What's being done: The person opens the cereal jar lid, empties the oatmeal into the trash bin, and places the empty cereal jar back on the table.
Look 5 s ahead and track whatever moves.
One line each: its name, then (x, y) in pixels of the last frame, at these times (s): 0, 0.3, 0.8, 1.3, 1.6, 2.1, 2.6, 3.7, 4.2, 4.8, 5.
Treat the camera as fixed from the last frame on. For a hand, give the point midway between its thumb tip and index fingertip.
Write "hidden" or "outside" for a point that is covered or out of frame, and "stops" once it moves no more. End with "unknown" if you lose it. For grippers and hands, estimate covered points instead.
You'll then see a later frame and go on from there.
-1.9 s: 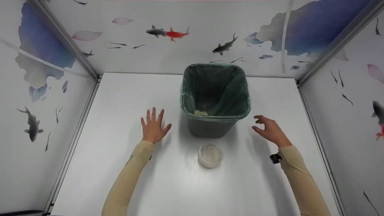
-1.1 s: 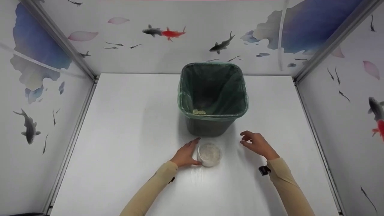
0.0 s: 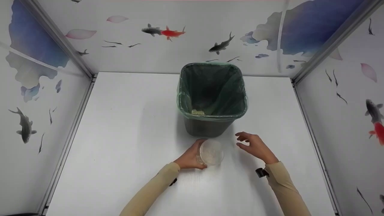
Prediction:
clear plastic cereal jar: (209, 154) (200, 149) (201, 143) (203, 143) (202, 147) (204, 150) (203, 147) stops
translucent round jar lid: (212, 152) (203, 147) (207, 141) (212, 141) (213, 145) (214, 148) (210, 145) stops
left hand: (209, 154) (201, 150) (201, 144) (206, 144) (206, 147) stops
right hand: (237, 140) (234, 139) (219, 137) (211, 143) (211, 145) (211, 148) (207, 144) (210, 145) (208, 150) (211, 139) (209, 142)

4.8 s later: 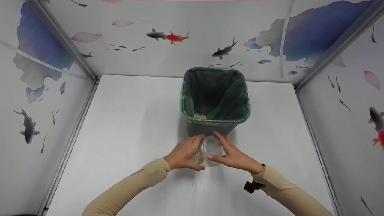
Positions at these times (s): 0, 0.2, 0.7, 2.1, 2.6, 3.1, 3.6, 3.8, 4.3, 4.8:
clear plastic cereal jar: (203, 152) (203, 153) (200, 162) (191, 154) (187, 148) (184, 145) (181, 139) (181, 138) (180, 138) (179, 132)
translucent round jar lid: (212, 150) (212, 150) (212, 160) (240, 147) (249, 141) (248, 139) (248, 139) (251, 142) stops
left hand: (207, 153) (208, 154) (207, 159) (192, 154) (187, 149) (184, 145) (181, 140) (182, 139) (180, 139) (179, 134)
right hand: (214, 144) (211, 146) (208, 161) (237, 150) (249, 141) (248, 140) (247, 139) (250, 132) (257, 110) (251, 88)

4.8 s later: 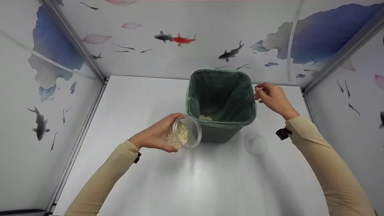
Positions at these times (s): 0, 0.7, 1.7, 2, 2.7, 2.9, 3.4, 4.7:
clear plastic cereal jar: (184, 133) (187, 120) (185, 88) (185, 85) (189, 84) (189, 83) (192, 82) (195, 82)
left hand: (184, 134) (187, 120) (185, 90) (187, 87) (190, 85) (191, 84) (194, 83) (198, 82)
right hand: (257, 90) (252, 101) stops

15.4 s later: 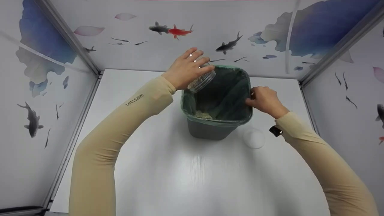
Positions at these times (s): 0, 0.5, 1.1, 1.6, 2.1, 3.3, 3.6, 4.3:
left hand: (203, 77) (204, 77) (206, 75) (208, 74) (208, 74) (209, 76) (209, 75) (214, 73)

